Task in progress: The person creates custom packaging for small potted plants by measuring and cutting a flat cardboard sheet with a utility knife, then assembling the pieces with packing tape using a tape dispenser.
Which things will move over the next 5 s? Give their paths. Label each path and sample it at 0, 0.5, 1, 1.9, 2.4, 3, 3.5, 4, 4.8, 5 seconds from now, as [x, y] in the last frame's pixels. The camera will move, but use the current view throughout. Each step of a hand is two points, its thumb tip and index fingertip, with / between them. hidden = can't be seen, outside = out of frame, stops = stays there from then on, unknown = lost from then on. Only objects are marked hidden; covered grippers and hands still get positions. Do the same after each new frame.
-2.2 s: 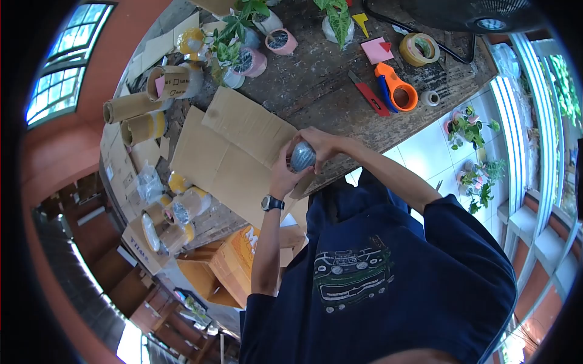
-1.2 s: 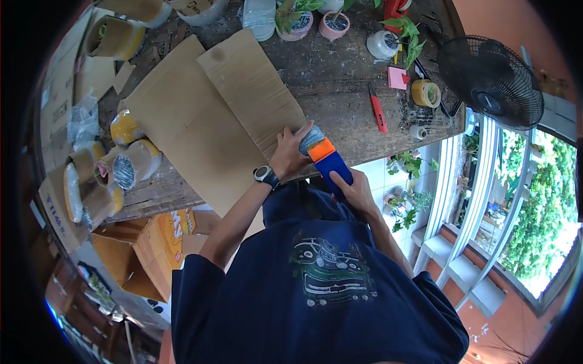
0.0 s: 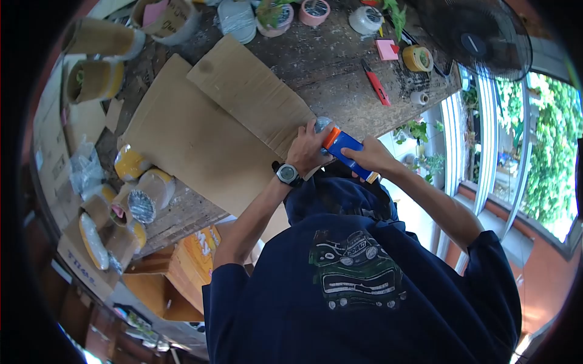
orange and blue tape dispenser: [348, 151] [347, 150] [354, 154] [348, 163] [343, 155] [342, 162] [342, 169] [339, 161] [354, 166] [341, 158]
potted plant in cardboard sleeve: [314, 136] [316, 141] [321, 142] [326, 148] [335, 150] [331, 153] [329, 150] [314, 150] [304, 149] [305, 148]
left hand: [331, 159]/[329, 123] [329, 154]/[325, 123] [330, 153]/[331, 129] [328, 147]/[332, 130] [335, 154]/[352, 130] [346, 140]/[344, 135] [345, 138]/[345, 133] [334, 128]/[332, 125] [319, 128]/[320, 124] [319, 128]/[319, 124]
right hand: [343, 151]/[354, 160] [351, 154]/[353, 161] [360, 161]/[361, 171] [355, 173]/[355, 179] [352, 164]/[356, 169] [351, 173]/[351, 175] [347, 178]/[351, 180] [347, 170]/[350, 175] [364, 172]/[366, 181] [349, 164]/[357, 168]

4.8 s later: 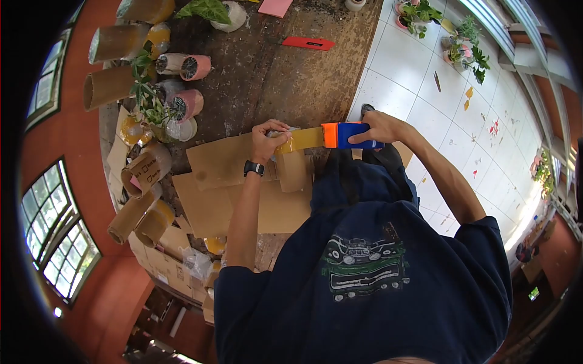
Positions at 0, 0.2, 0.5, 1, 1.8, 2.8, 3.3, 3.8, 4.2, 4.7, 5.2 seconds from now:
orange and blue tape dispenser: [348, 136] [333, 136] [313, 137] [314, 77] [297, 89] stops
potted plant in cardboard sleeve: [290, 164] [288, 163] [289, 162] [286, 161] [281, 160] [256, 168] [286, 161] [286, 161] [270, 182] [231, 228] [240, 218]
left hand: [287, 135]/[285, 132] [287, 136]/[283, 133] [286, 138]/[282, 135] [285, 136]/[278, 123] [258, 131]/[268, 132] [286, 166]/[281, 167] [297, 156]/[262, 169] [285, 162]/[258, 165] [301, 174]/[263, 171] [245, 250]/[235, 213] [263, 215]/[249, 200]
right hand: [351, 142]/[371, 140] [334, 143]/[355, 132] [317, 145]/[329, 139] [311, 101]/[320, 88] [271, 126]/[267, 119] [268, 145]/[238, 153] [291, 163]/[262, 163] [283, 166]/[266, 159] [295, 180]/[250, 179] [233, 206]/[200, 189] [247, 224]/[214, 204]

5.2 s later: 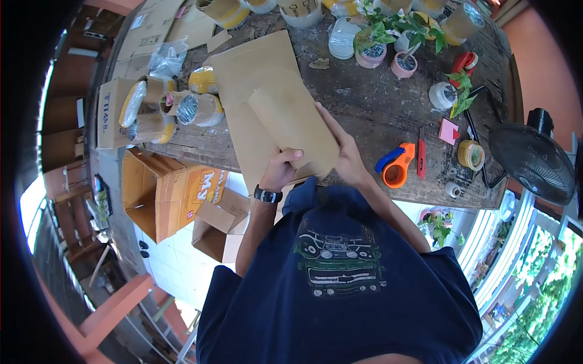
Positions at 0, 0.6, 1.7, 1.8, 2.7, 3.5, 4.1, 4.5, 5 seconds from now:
orange and blue tape dispenser: [395, 165] [395, 165] [395, 165] [395, 165] [395, 165] [362, 164] [351, 155] [360, 160] [372, 170]
potted plant in cardboard sleeve: [293, 129] [331, 124] [344, 129] [344, 131] [345, 123] [355, 129] [359, 133] [356, 131] [354, 129]
left hand: [295, 151]/[299, 130] [330, 147]/[324, 120] [340, 151]/[323, 119] [341, 155]/[325, 121] [335, 139]/[317, 123] [349, 157]/[335, 131] [351, 164]/[339, 136] [348, 161]/[339, 132] [346, 157]/[341, 129]
right hand: [309, 148]/[318, 106] [355, 141]/[350, 109] [343, 142]/[347, 124] [341, 147]/[344, 127] [366, 148]/[381, 141] [369, 170]/[362, 178] [353, 150]/[360, 169] [361, 170]/[364, 175] [375, 179]/[376, 188]

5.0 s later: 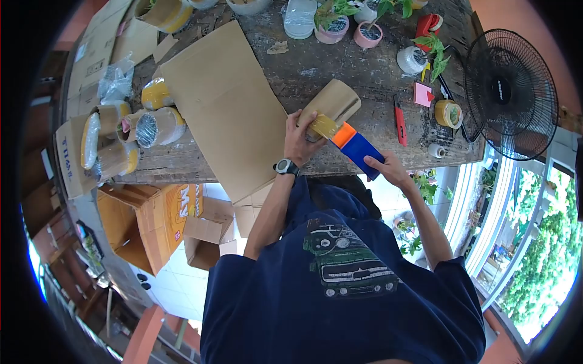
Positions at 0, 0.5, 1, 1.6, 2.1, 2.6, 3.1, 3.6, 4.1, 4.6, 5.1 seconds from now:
orange and blue tape dispenser: [358, 150] [357, 152] [347, 144] [344, 130] [358, 136] [330, 112] [308, 103] [303, 105] [302, 113] [309, 122] [309, 117]
potted plant in cardboard sleeve: [329, 110] [332, 109] [331, 106] [328, 97] [323, 95] [305, 82] [281, 71] [276, 66] [292, 85] [281, 85] [264, 70]
left hand: [325, 141]/[315, 112] [322, 136]/[311, 108] [318, 133]/[305, 106] [312, 138]/[322, 94] [314, 131]/[327, 86] [304, 120]/[289, 67] [270, 107]/[256, 56] [273, 99]/[256, 58] [298, 128]/[265, 91] [276, 120]/[254, 75] [258, 106]/[240, 74]
right hand: [363, 158]/[364, 167] [360, 161]/[360, 165] [345, 155]/[347, 162] [342, 139]/[344, 145] [356, 143]/[358, 152] [329, 120]/[337, 133] [310, 108]/[320, 121] [307, 110]/[315, 125] [305, 117]/[316, 131] [312, 127]/[324, 140] [312, 121]/[320, 136]

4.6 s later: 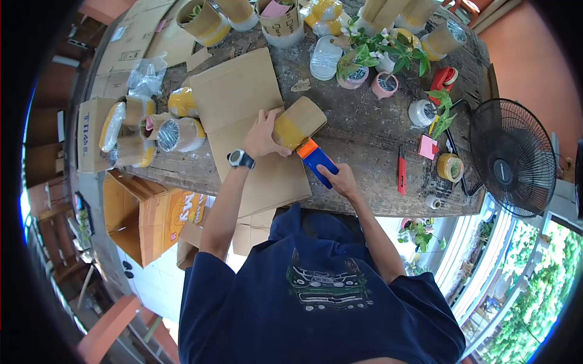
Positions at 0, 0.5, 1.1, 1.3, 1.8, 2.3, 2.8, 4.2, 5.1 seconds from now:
orange and blue tape dispenser: [317, 161] [318, 155] [294, 141] [304, 153] [300, 132] [373, 145] [386, 147] stops
potted plant in cardboard sleeve: [298, 124] [285, 106] [280, 110] [276, 110] [267, 110] [312, 154] [335, 171] [361, 155] [427, 78]
left hand: [287, 155]/[275, 109] [274, 138]/[263, 104] [277, 150]/[258, 107] [266, 142]/[253, 106] [261, 139]/[256, 105] [321, 183]/[300, 147] [332, 171]/[327, 152] [349, 144]/[360, 141] [325, 164]/[324, 163]
right hand: [319, 166]/[327, 180] [319, 162]/[325, 176] [296, 147]/[306, 161] [304, 155]/[312, 168] [279, 137]/[293, 144] [362, 163]/[376, 151] [332, 185]/[360, 154] [384, 192]/[408, 146] [418, 78]/[451, 83]

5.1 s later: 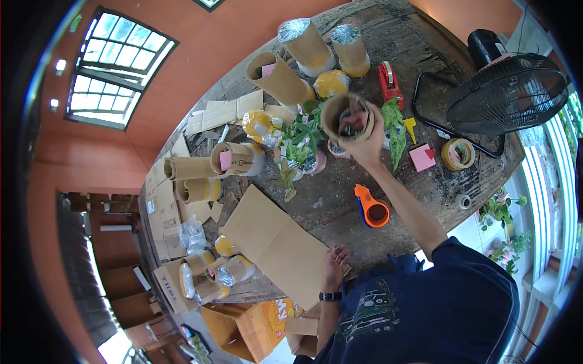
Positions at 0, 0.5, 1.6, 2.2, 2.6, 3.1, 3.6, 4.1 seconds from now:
potted plant in cardboard sleeve: [349, 122] [353, 82] [362, 100] stops
large flat cardboard sheet: [276, 244] [276, 244] [276, 244] [273, 259] [291, 282] [311, 256] [339, 279] [302, 255]
red utility knife: [411, 202] [411, 202] [411, 202] [427, 205] [388, 193] [438, 219] [422, 217] [403, 212]
left hand: [331, 249]/[335, 244] [317, 263]/[315, 256] [224, 316]/[218, 320] [274, 290]/[266, 292] [244, 302]/[248, 307] [261, 270]/[263, 276] [297, 307]/[307, 291] [249, 263]/[237, 263]
right hand: [336, 138]/[367, 105] [339, 97]/[368, 79] [381, 203]/[393, 181] [421, 213]/[430, 207] [375, 208]/[387, 199] [417, 216]/[427, 204] [395, 236]/[410, 232] [385, 228]/[398, 230]

